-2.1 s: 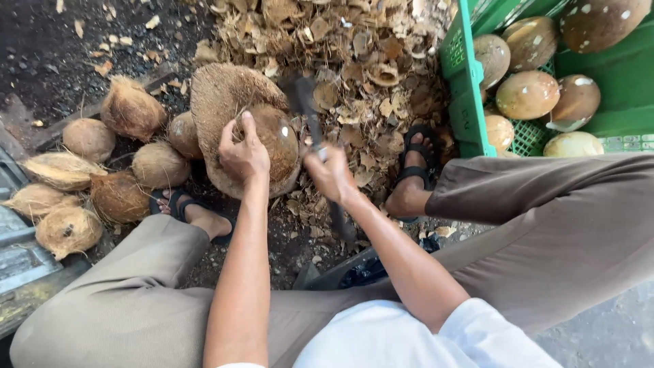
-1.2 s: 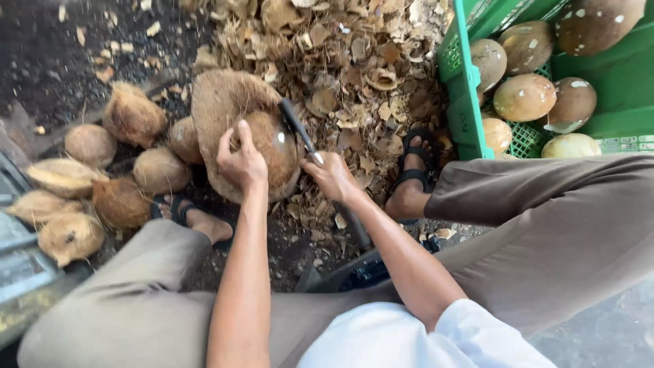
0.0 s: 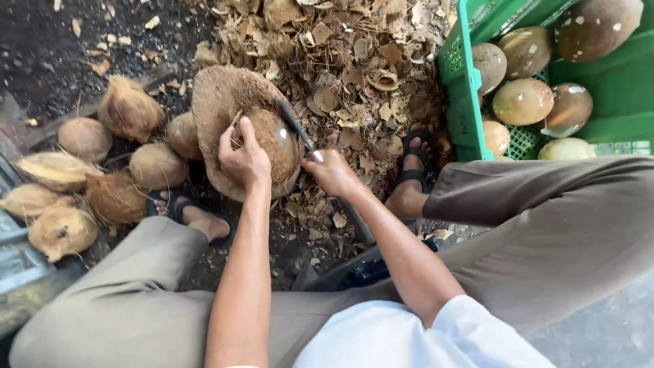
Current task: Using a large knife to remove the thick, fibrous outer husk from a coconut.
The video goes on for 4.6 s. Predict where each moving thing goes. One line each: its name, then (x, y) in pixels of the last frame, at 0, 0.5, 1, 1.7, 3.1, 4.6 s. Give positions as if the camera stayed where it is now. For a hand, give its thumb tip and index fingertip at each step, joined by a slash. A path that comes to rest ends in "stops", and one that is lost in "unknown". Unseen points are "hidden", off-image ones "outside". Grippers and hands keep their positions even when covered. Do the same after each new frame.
large dark cleaver knife: (314, 151) (317, 151) (314, 152) (330, 134) (306, 151) (320, 156)
brown coconut with white chips: (267, 145) (268, 152) (261, 158) (267, 155) stops
left hand: (245, 119)/(238, 126) (256, 123)/(238, 130) (258, 144)/(220, 138) (248, 123)/(236, 137) stops
right hand: (301, 172)/(312, 179) (302, 161)/(313, 176) (300, 163)/(305, 166) (310, 144)/(319, 167) (292, 159)/(306, 177) (306, 164)/(315, 178)

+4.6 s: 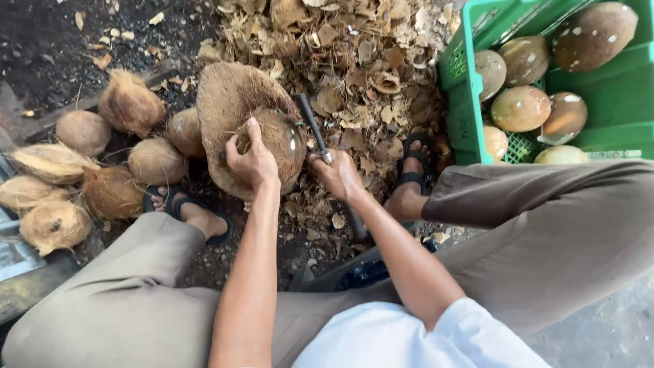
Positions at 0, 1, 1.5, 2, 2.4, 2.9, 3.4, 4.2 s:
large dark cleaver knife: (324, 151) (317, 133) (321, 154) (320, 159) (337, 127) (318, 145) stops
left hand: (252, 118)/(241, 132) (256, 120)/(242, 132) (263, 120)/(235, 132) (265, 119)/(238, 119) stops
right hand: (309, 159)/(317, 173) (296, 146)/(309, 169) (308, 165)/(318, 176) (306, 163)/(315, 173) (317, 132)/(321, 156) (306, 151)/(312, 168) stops

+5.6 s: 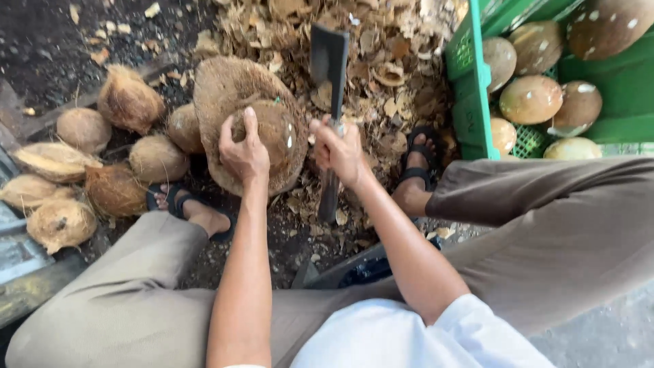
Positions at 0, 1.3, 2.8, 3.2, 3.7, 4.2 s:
large dark cleaver knife: (335, 117) (320, 147) (331, 141) (320, 142) (319, 130) (337, 115)
right hand: (312, 122)/(321, 145) (303, 151)/(312, 168) (317, 141)/(323, 154) (308, 144)/(313, 159) (305, 136)/(312, 156) (315, 121)/(319, 142)

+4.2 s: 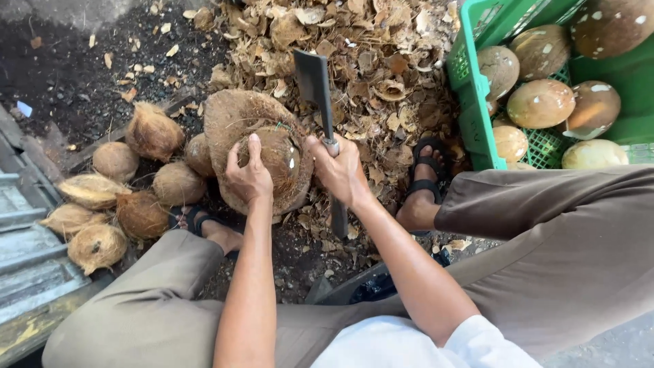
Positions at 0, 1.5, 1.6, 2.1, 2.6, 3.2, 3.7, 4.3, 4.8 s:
large dark cleaver knife: (329, 137) (322, 150) (323, 177) (316, 180) (326, 148) (329, 144) (317, 164) (329, 136) (324, 141)
left hand: (252, 135)/(240, 142) (252, 137)/(238, 142) (250, 138)/(236, 143) (238, 155)/(230, 154) (247, 137)/(231, 151) (251, 126)/(249, 141) (251, 128)/(246, 143) (253, 130)/(248, 140) (256, 132)/(238, 140)
right hand: (309, 144)/(314, 164) (306, 166)/(314, 180) (306, 192)/(315, 198) (303, 185)/(311, 196) (308, 156)/(317, 172) (308, 156)/(313, 176) (301, 171)/(311, 185) (308, 144)/(315, 163) (304, 153)/(312, 173)

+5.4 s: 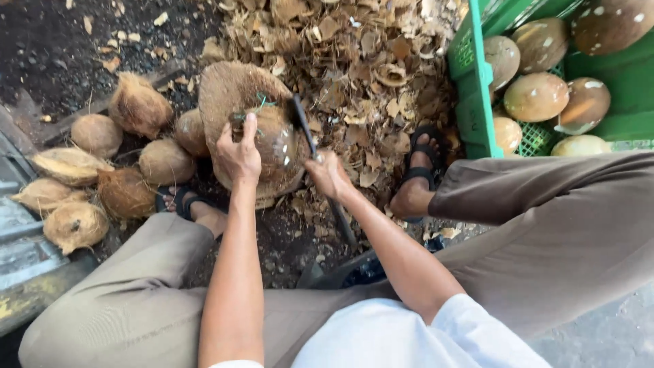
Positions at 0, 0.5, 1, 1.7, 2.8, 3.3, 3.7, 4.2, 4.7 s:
large dark cleaver knife: (314, 153) (319, 156) (312, 153) (326, 126) (311, 152) (307, 153) (306, 165) (307, 157) (303, 149)
brown coconut with white chips: (265, 142) (261, 145) (254, 143) (256, 142) (257, 138) (258, 138) (255, 152) stops
left hand: (250, 114)/(241, 121) (241, 118)/(230, 127) (235, 111)/(227, 130) (237, 109)/(231, 130) (239, 109)/(228, 128) (250, 107)/(226, 124) (228, 127)/(223, 137) (234, 130)/(230, 127) (211, 127)/(229, 141)
right hand: (302, 156)/(309, 171) (308, 160)/(318, 169) (300, 156)/(302, 169) (306, 134)/(310, 153) (296, 156)/(304, 171) (296, 169)/(300, 179) (294, 173)/(300, 181) (285, 148)/(294, 168) (274, 146)/(293, 156)

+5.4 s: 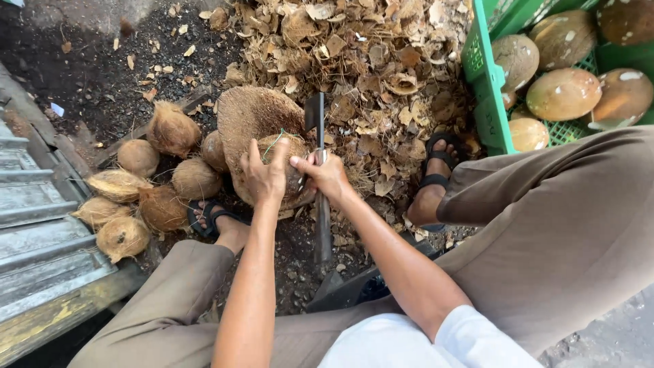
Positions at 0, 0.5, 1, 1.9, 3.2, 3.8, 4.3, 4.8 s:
large dark cleaver knife: (321, 157) (341, 165) (340, 143) (328, 161) (329, 161) (345, 142) (333, 171) (337, 153)
left hand: (284, 141)/(254, 142) (288, 155)/(248, 141) (263, 131)/(254, 133) (265, 134)/(254, 136) (268, 135)/(257, 133) (265, 137)/(255, 136) (285, 138)/(253, 136) (264, 141)/(239, 147)
right hand: (292, 160)/(308, 169) (329, 165)/(335, 172) (323, 146)/(328, 162) (317, 162)/(322, 177) (314, 166)/(324, 182) (327, 144)/(330, 161) (322, 174)/(328, 188) (324, 157)/(329, 171)

